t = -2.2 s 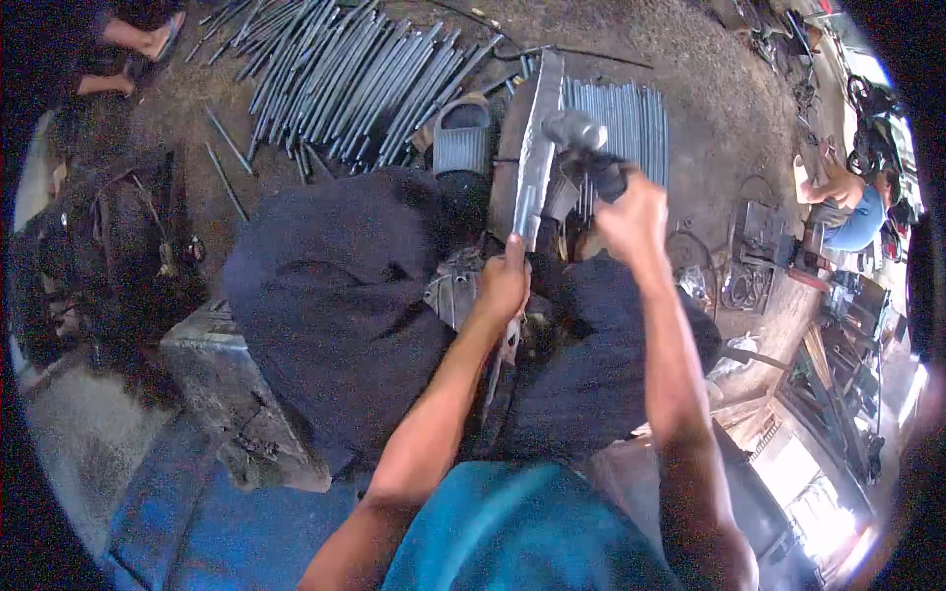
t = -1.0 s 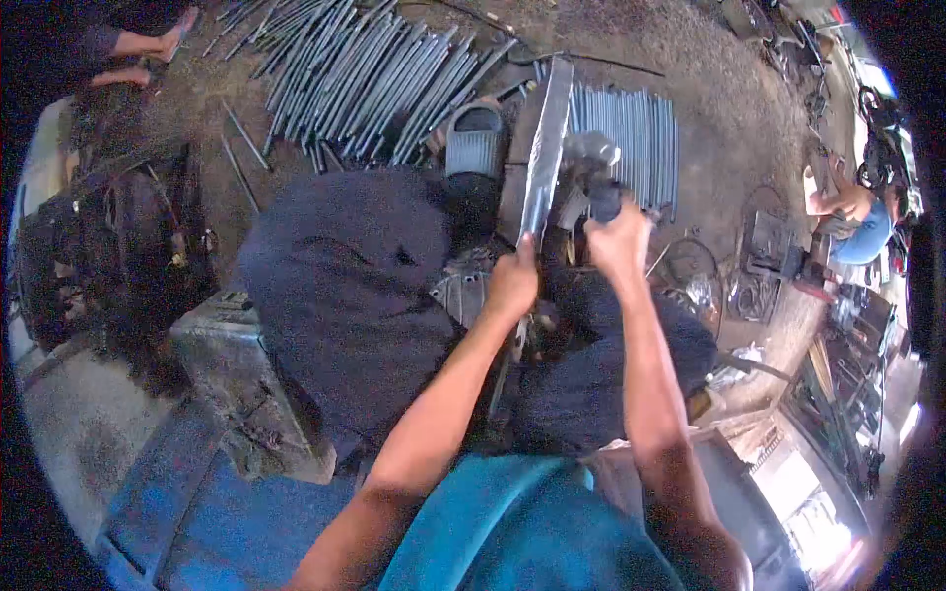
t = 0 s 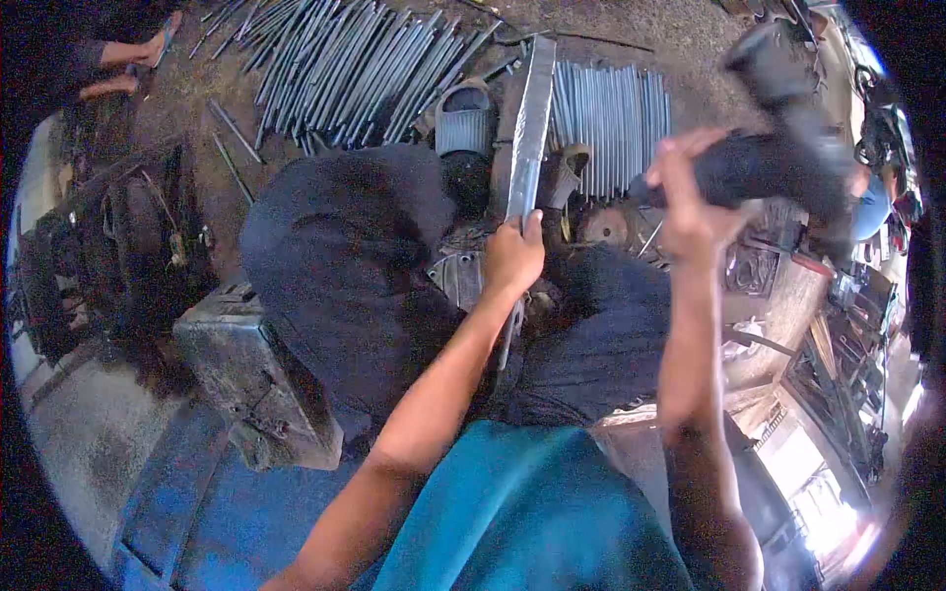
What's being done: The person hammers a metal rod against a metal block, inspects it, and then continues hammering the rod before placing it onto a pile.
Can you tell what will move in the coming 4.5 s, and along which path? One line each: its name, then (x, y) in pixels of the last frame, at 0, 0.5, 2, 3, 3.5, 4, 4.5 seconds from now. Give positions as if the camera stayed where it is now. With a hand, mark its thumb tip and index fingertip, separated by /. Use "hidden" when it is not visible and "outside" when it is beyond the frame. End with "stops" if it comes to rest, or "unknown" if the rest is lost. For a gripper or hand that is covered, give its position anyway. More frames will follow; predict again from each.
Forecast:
ball-peen hammer with black wrapped handle: (769, 160) (801, 128) (568, 251) (547, 245) (544, 241) (560, 233) (712, 121)
gray metal rod: (520, 241) (520, 238) (567, 319) (552, 269) (514, 245) (509, 225) (519, 223)
left hand: (536, 212)/(527, 228) (533, 210)/(524, 224) (584, 330)/(569, 318) (575, 273)/(552, 263) (541, 227)/(522, 233) (526, 212)/(506, 214) (531, 212)/(516, 220)
right hand: (652, 152)/(664, 154) (716, 97)/(728, 98) (539, 285)/(562, 264) (521, 268)/(545, 245) (533, 265)/(539, 243) (547, 269)/(556, 266) (654, 154)/(671, 131)

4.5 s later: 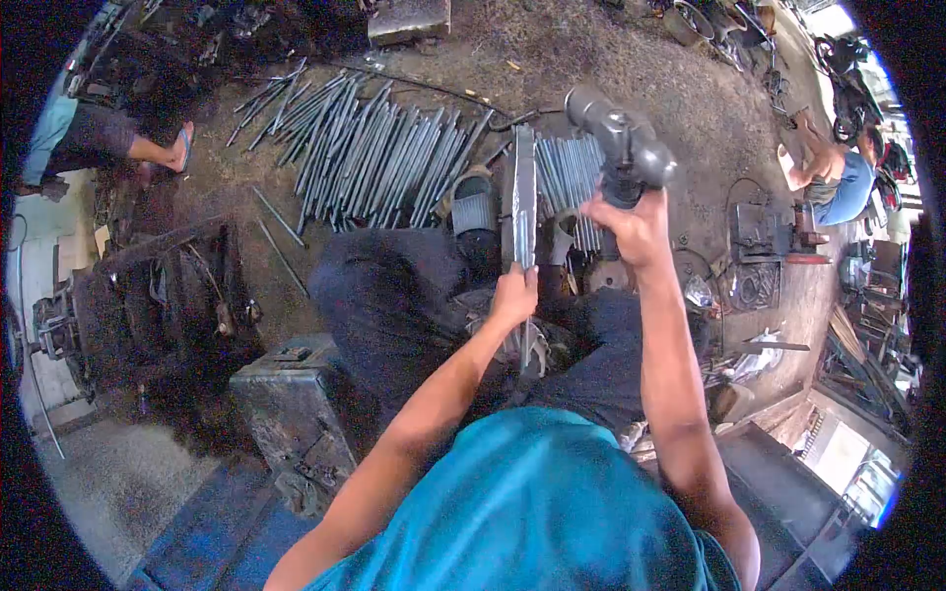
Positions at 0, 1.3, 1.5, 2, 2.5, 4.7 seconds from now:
ball-peen hammer with black wrapped handle: (622, 171) (578, 230) (576, 222) (551, 206) (598, 183) (617, 163)
left hand: (533, 268)/(522, 276) (529, 260)/(528, 273) (531, 264)/(533, 279) (537, 266)/(536, 292) (537, 267)/(533, 276) (538, 268)/(528, 276)
right hand: (587, 205)/(598, 187) (567, 247)/(577, 240) (566, 245)/(570, 237) (557, 232)/(566, 225) (581, 209)/(585, 195) (586, 178)/(592, 167)

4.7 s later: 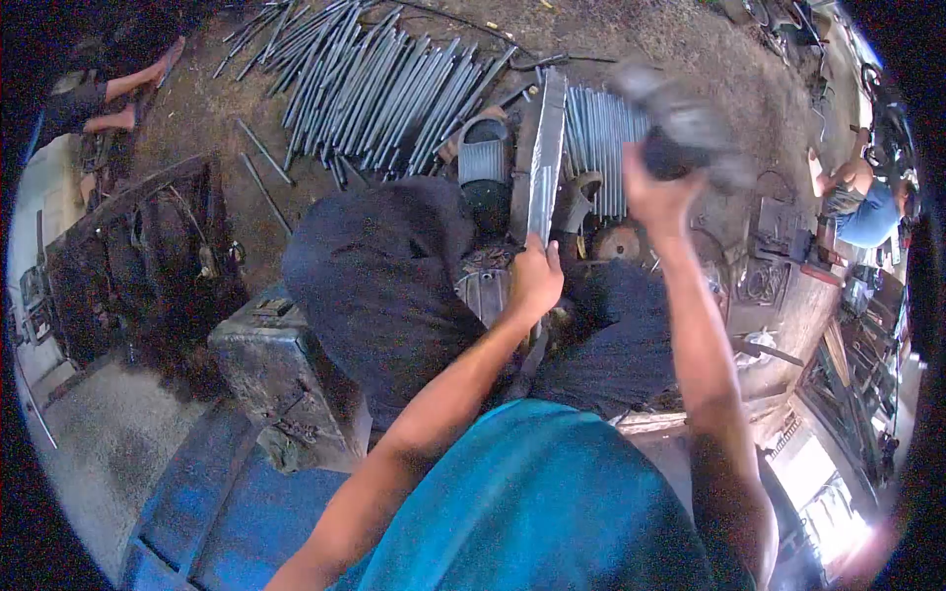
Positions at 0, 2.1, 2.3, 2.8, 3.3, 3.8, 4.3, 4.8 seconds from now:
ball-peen hammer with black wrapped handle: (673, 145) (651, 162) (603, 147) (637, 158) (788, 120) (673, 88) (598, 150) (664, 166)
right hand: (632, 154)/(640, 142) (628, 163)/(644, 157) (611, 179)/(621, 164) (615, 164)/(626, 150) (727, 102)/(731, 115) (671, 119)/(688, 90) (617, 181)/(623, 172) (640, 168)/(655, 160)

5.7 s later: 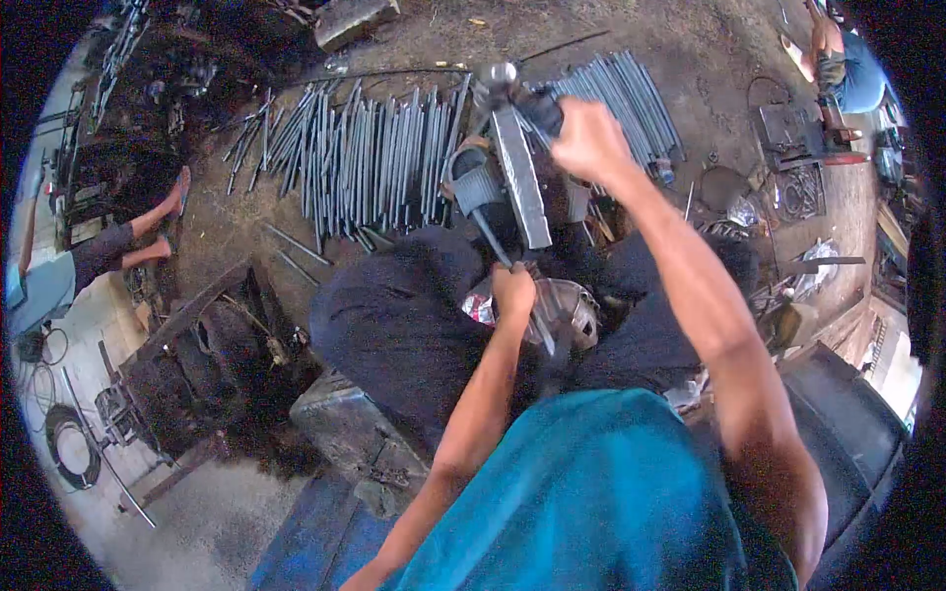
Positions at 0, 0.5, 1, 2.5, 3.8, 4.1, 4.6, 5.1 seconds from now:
ball-peen hammer with black wrapped handle: (532, 108) (564, 134) (651, 30) (560, 165) (574, 156) (567, 57) (538, 134) (564, 151)
gray metal rod: (511, 273) (531, 249) (534, 249) (538, 249) (534, 247) (538, 241) (539, 252) (534, 250)
left hand: (518, 262)/(515, 271) (541, 249)/(532, 251) (543, 245)/(539, 253) (551, 241)/(550, 252) (544, 241)/(549, 263) (549, 238)/(553, 249) (555, 243)/(551, 259) (545, 242)/(547, 253)
right hand: (563, 136)/(570, 123) (566, 159)/(570, 143) (599, 37)/(619, 25) (586, 190)/(590, 173) (572, 176)/(580, 153) (581, 88)/(590, 70) (575, 152)/(577, 140) (574, 174)/(581, 151)

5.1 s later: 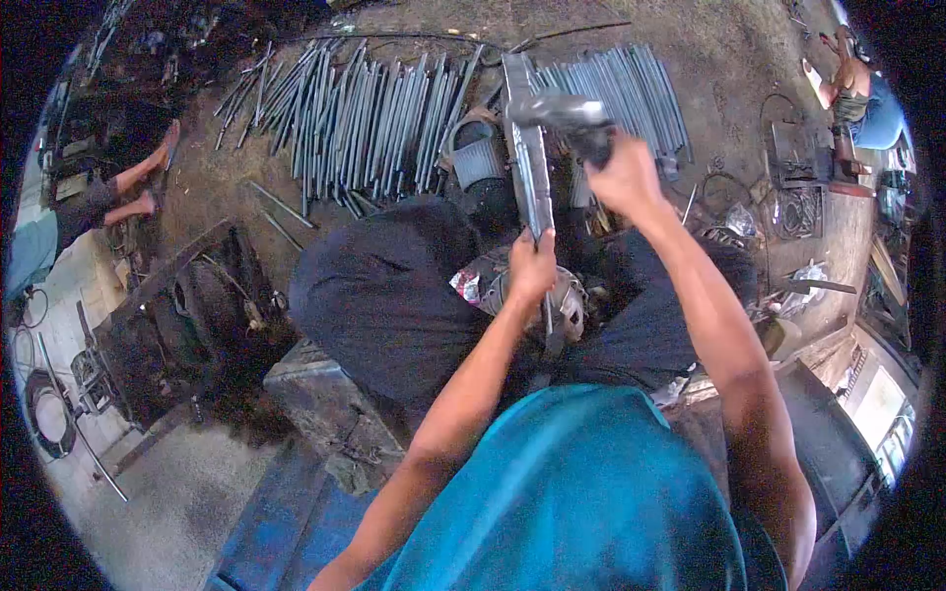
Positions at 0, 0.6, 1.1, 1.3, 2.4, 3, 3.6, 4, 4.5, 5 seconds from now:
ball-peen hammer with black wrapped handle: (584, 134) (636, 89) (684, 25) (611, 138) (582, 166) (564, 212) (543, 200) (593, 198) (582, 211) hidden
gray metal rod: (537, 233) (539, 233) (538, 235) (539, 234) (542, 255) (520, 293) (483, 239) (531, 166) (530, 174) (591, 210)
left hand: (549, 226)/(550, 238) (549, 231)/(551, 241) (556, 235)/(555, 251) (557, 232)/(556, 255) (542, 273)/(544, 285) (536, 310)/(532, 318) (505, 253)/(504, 265) (548, 168)/(538, 186) (543, 181)/(544, 192) (588, 232)/(581, 238)
right hand: (592, 159)/(602, 136) (593, 114)/(612, 101) (634, 50)/(656, 29) (601, 158)/(621, 140) (582, 209)/(591, 195) (551, 248)/(561, 252) (554, 237)/(566, 209) (607, 213)/(620, 205) (583, 193)/(589, 189) (761, 92)/(688, 66)

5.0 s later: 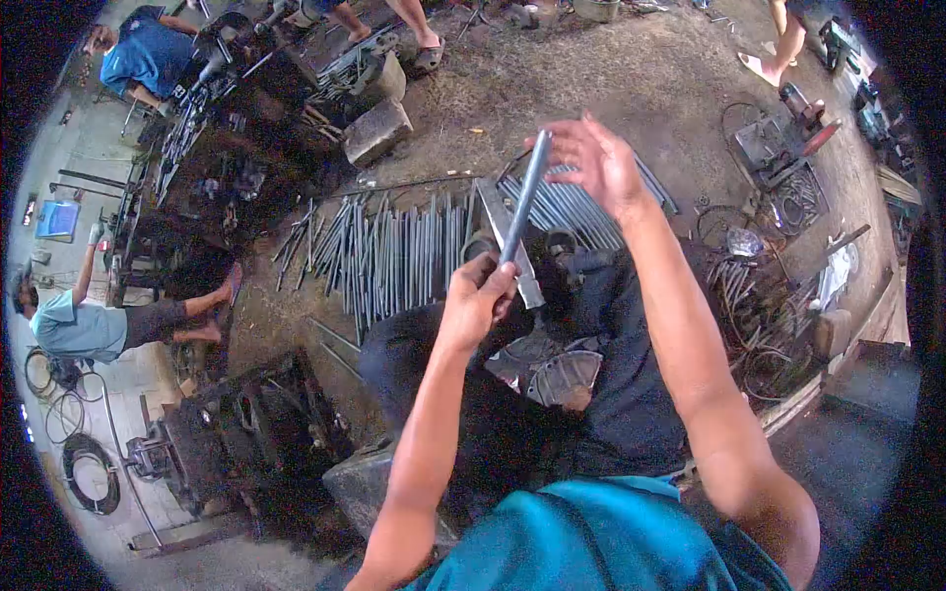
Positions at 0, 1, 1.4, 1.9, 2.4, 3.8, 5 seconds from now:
gray metal rod: (510, 251) (559, 277) (575, 289) (570, 299) (580, 283) (577, 277) (484, 232)
left hand: (511, 265)/(514, 274) (533, 306)/(539, 308) (564, 335)/(551, 323) (569, 333)/(556, 329) (563, 316)/(567, 324) (551, 309)/(567, 325) (418, 248)/(408, 227)
right hand: (587, 111)/(542, 130) (671, 108)/(550, 92) (671, 112)/(550, 96) unknown

